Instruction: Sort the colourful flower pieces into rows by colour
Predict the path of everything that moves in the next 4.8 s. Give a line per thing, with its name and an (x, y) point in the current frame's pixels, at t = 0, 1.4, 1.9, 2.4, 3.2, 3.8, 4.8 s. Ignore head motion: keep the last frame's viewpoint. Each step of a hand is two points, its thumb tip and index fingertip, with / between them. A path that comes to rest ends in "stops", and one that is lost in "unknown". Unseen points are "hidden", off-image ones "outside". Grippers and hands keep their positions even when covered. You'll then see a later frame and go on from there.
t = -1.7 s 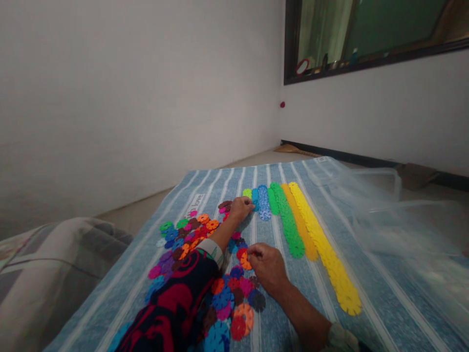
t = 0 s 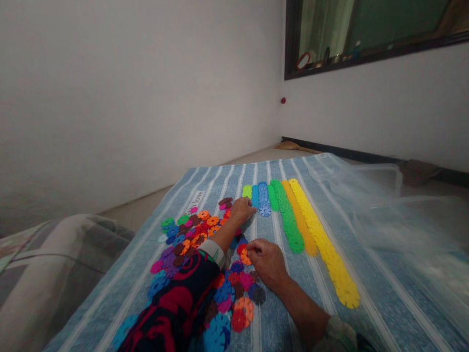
light blue flower piece: hidden (233, 241) (234, 244) (232, 231) (255, 204) (255, 206) (255, 211)
left hand: (254, 210)/(252, 208) (233, 247)/(232, 246) (233, 249)/(229, 246) (232, 232)/(229, 231) (252, 207)/(256, 201) (250, 210)/(254, 206) (195, 258)/(198, 260)
right hand: (252, 253)/(244, 253) (258, 243)/(256, 243) (257, 245)/(255, 244) (257, 245)/(253, 246) (255, 246)/(251, 245) (255, 246)/(250, 246) (256, 247)/(254, 247)

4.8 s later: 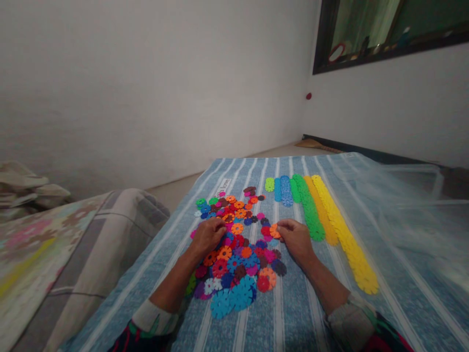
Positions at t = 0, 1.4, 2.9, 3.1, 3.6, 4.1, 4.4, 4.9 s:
light blue flower piece: hidden hidden hidden (236, 220) (237, 220) (270, 200) (277, 195) (277, 196)
left hand: (224, 229)/(226, 232) (242, 226)/(249, 222) (237, 224)/(237, 222) (236, 224)/(238, 223) (234, 222)/(238, 220) (268, 201)/(270, 200) (275, 197)/(278, 197) (272, 198)/(275, 194)

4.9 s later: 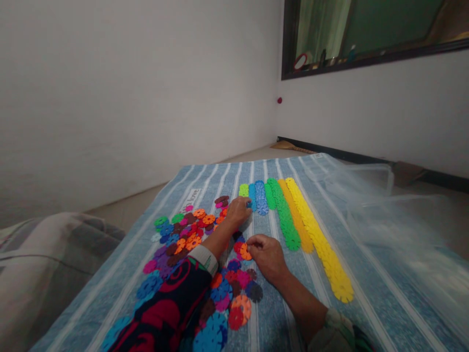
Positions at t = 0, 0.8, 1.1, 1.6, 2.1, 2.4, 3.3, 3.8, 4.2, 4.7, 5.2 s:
blue flower piece: hidden hidden hidden hidden (163, 287) (166, 283) (184, 280) (186, 276) (195, 269) (260, 215) (261, 215)
left hand: (248, 210)/(251, 204) (192, 243)/(195, 247) (172, 260)/(177, 261) (180, 276)/(178, 277) (181, 286)/(172, 289) (182, 284)/(174, 280) (194, 270)/(196, 266) (195, 266)/(197, 266) (201, 266)/(204, 266) (200, 264)/(205, 264) (186, 258)/(192, 259)
right hand: (251, 249)/(244, 248) (251, 252)/(247, 252) (251, 255)/(249, 256) (250, 257)/(249, 257) (249, 259)/(246, 257) (250, 260)/(245, 253) (242, 263)/(238, 258) (236, 255)/(235, 255) (214, 258)/(208, 258) (268, 210)/(265, 209) (268, 209)/(266, 205)

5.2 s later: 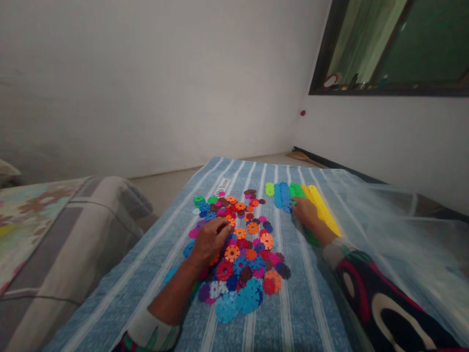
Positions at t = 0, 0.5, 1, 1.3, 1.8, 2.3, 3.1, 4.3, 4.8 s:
blue flower piece: hidden hidden hidden hidden hidden hidden (240, 225) (287, 208) (287, 209)
left hand: (228, 227)/(230, 230) (204, 222)/(206, 220) (209, 227)/(209, 225) (210, 226)/(212, 226) (209, 226)/(213, 226) (202, 227)/(206, 225) stops
right hand: (292, 205)/(289, 202) (262, 221)/(260, 223) (234, 241)/(233, 241) (233, 241)/(234, 241) (235, 240)/(237, 240) (241, 236)/(240, 240) (239, 233)/(243, 231) (290, 205)/(287, 209) (278, 211)/(274, 212)

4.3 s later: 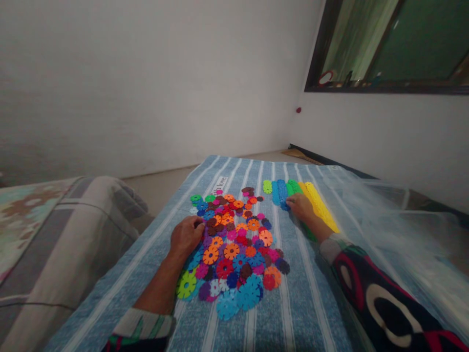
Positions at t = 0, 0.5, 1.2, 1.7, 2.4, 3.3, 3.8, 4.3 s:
blue flower piece: hidden hidden hidden (213, 239) (213, 239) (216, 234) (219, 233) (284, 205)
left hand: (202, 224)/(204, 223) (202, 225)/(205, 225) (199, 226)/(205, 225) (199, 225)/(203, 225) (203, 228)/(206, 221) (214, 230)/(213, 227) (213, 232)/(211, 229) (214, 233)/(209, 231)
right hand: (287, 202)/(285, 206) (276, 208)/(272, 209) (217, 242)/(217, 235) (226, 235)/(229, 233) (218, 239)/(224, 235) (216, 240)/(222, 229) (223, 232)/(225, 233) (286, 203)/(285, 206)

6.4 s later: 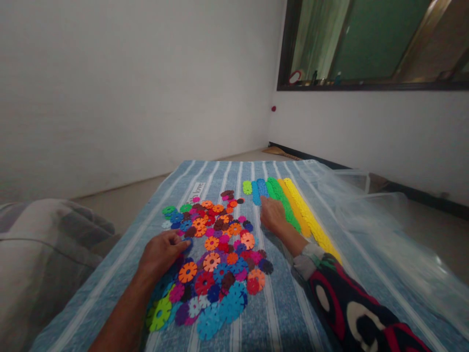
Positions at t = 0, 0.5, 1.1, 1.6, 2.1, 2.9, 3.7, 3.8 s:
blue flower piece: (186, 243) (187, 244) (209, 236) (246, 218) (267, 207) hidden (266, 212) (266, 212)
left hand: (187, 241)/(177, 252) (188, 242)/(177, 252) (210, 237)/(205, 243) (211, 236)/(210, 238) (186, 238)/(186, 241) (172, 243)/(175, 245) (173, 243)/(177, 244) (175, 242)/(179, 243)
right hand: (266, 209)/(260, 204) (274, 208)/(271, 194) (209, 242)/(207, 236) (248, 220)/(242, 221) (272, 205)/(267, 205) (248, 225)/(247, 227) (240, 235)/(238, 238) (240, 236)/(238, 240)

